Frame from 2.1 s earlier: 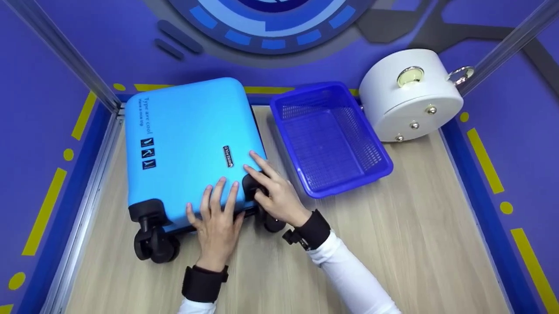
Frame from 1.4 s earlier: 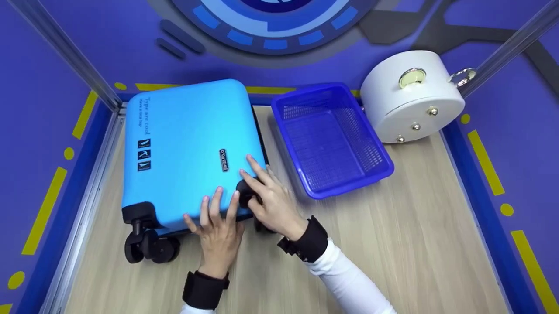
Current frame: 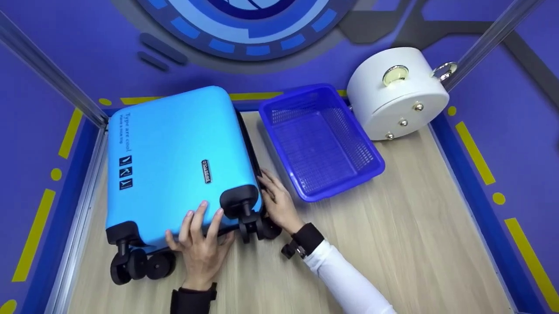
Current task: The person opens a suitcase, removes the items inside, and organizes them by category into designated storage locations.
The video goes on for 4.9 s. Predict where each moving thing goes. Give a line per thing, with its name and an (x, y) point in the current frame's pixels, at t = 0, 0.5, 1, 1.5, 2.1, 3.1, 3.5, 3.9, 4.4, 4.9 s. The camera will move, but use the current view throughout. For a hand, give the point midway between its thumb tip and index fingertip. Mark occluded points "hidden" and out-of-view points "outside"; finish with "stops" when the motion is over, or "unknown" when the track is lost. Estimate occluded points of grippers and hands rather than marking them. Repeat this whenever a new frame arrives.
light blue suitcase with black lining: (179, 167) (173, 166) (162, 163) (154, 159) (114, 165) (109, 170) stops
left hand: (231, 221) (217, 220) (186, 222) (136, 233) (60, 244) (12, 260) (15, 264) (35, 265) (129, 226) (165, 219)
right hand: (264, 185) (267, 187) (267, 206) (265, 219) (265, 220) (266, 218) (265, 218) (286, 213) (336, 194) (321, 204)

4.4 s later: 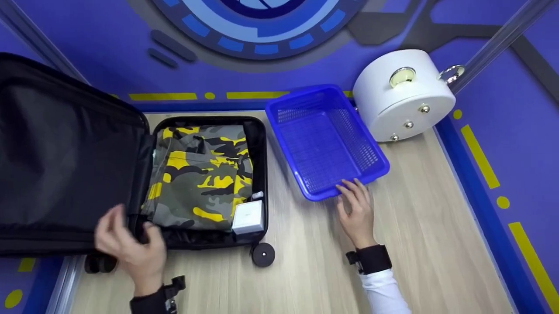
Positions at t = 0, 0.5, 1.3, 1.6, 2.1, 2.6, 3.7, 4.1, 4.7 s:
blue plastic basket: (327, 142) (324, 148) (322, 157) stops
yellow and gray camouflage shorts: (200, 177) (200, 177) (200, 177) (200, 177) (200, 177) (197, 179) (196, 177) (186, 180) hidden
left hand: (137, 219) (171, 214) (163, 199) (166, 185) (177, 177) (178, 179) (175, 178) (165, 169) (171, 155)
right hand: (340, 194) (325, 203) (310, 201) (272, 179) (251, 165) (248, 168) (238, 178) (239, 173) (257, 151)

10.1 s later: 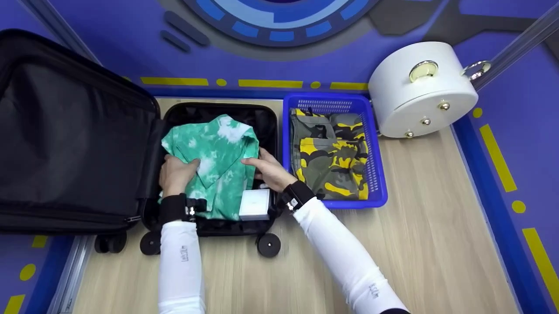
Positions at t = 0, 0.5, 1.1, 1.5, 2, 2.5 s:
green and white tie-dye shirt: (211, 166) (211, 164) (209, 155) (211, 160) (210, 162) (204, 149)
right hand: (250, 156) (245, 162) stops

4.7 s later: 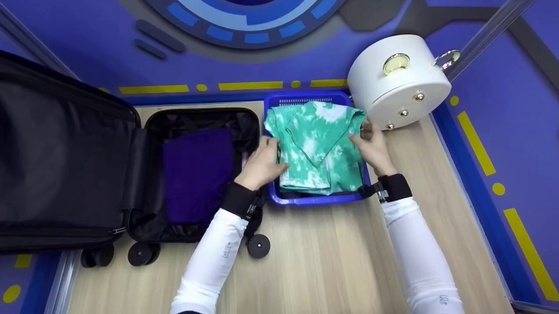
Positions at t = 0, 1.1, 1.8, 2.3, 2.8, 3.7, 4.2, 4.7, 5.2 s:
folded dark purple cloth: (198, 175) (198, 175) (198, 175) (198, 175) (198, 175) (201, 175) (200, 175) (192, 162) (203, 143)
left hand: (289, 156) (293, 164) (293, 169) (226, 136) (176, 165) (191, 169) (196, 169) (183, 157) (194, 137)
right hand: (360, 129) (327, 142) (326, 155) (308, 123) (241, 151) (225, 170) (222, 176) (224, 164) (245, 144)

